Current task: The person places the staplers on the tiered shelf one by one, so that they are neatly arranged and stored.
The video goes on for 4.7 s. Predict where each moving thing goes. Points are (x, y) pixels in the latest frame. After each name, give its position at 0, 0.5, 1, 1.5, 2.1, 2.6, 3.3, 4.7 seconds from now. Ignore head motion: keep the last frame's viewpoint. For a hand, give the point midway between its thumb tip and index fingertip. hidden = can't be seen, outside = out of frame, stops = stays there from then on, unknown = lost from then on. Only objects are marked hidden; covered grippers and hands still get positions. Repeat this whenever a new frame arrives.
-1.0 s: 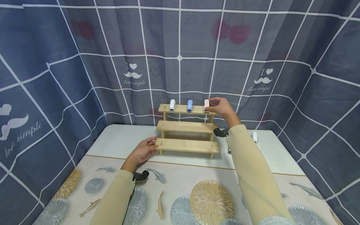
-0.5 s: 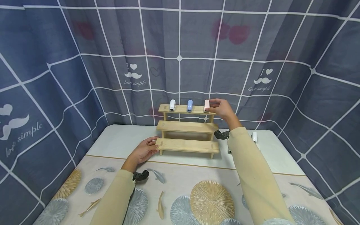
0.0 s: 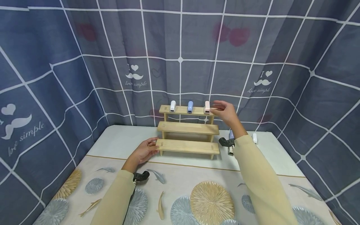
right hand: (212, 106) (221, 113) (231, 127) (246, 139) (257, 147) (258, 149) stops

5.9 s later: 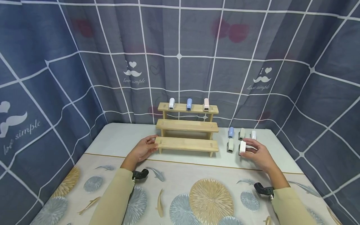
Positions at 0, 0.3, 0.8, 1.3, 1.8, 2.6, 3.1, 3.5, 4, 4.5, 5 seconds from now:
cream mini stapler: (242, 148) (232, 146) (212, 139) (193, 131) (175, 125) (170, 121) stops
right hand: (242, 148) (231, 146) (211, 139) (191, 131) (173, 124) (167, 120) (168, 121) (181, 123) (213, 132) (237, 137) (243, 143)

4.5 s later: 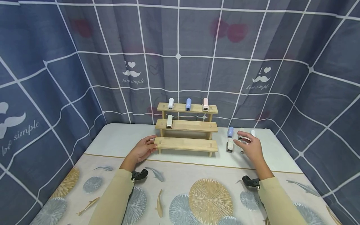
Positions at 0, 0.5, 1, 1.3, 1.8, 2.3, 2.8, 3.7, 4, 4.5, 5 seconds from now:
white mini stapler: (243, 147) (243, 147) (243, 146) (243, 146) (242, 147) (242, 145) (237, 142) (212, 130) (202, 128) (191, 123) (187, 122)
right hand: (236, 137) (242, 143) (243, 146) (242, 146) (241, 147) (241, 145) (237, 142) (211, 130) (200, 128) (190, 124) (185, 122)

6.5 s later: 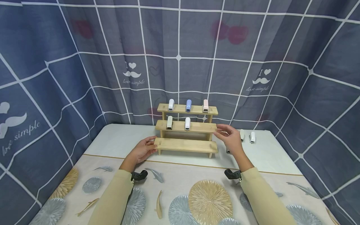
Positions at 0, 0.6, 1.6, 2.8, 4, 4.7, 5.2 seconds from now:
cream mini stapler: (229, 148) (229, 148) (229, 146) (229, 146) (226, 137) (213, 128) (207, 124)
right hand: (215, 130) (228, 137) (230, 144) (228, 145) (225, 137) (212, 128) (206, 124)

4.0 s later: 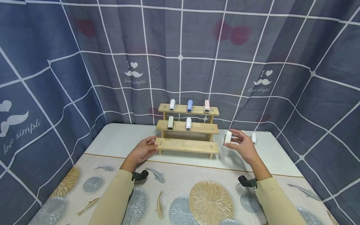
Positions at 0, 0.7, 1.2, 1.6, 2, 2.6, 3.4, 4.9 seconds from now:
cream mini stapler: (227, 138) (214, 129) (208, 124) stops
right hand: (226, 137) (213, 129) (207, 124) (206, 125) (206, 125) (209, 125) (233, 134) (256, 138)

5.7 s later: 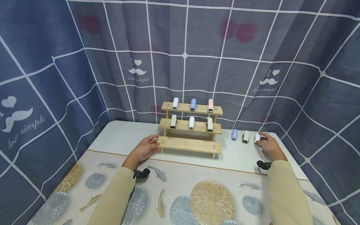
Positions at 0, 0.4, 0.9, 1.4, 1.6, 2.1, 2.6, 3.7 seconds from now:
white mini stapler: (257, 139) (257, 138) (256, 139) (255, 141) (253, 141) (249, 143) (242, 146) (208, 150)
right hand: (260, 138) (260, 138) (257, 140) (255, 142) (253, 143) (250, 144) (242, 147) (207, 151)

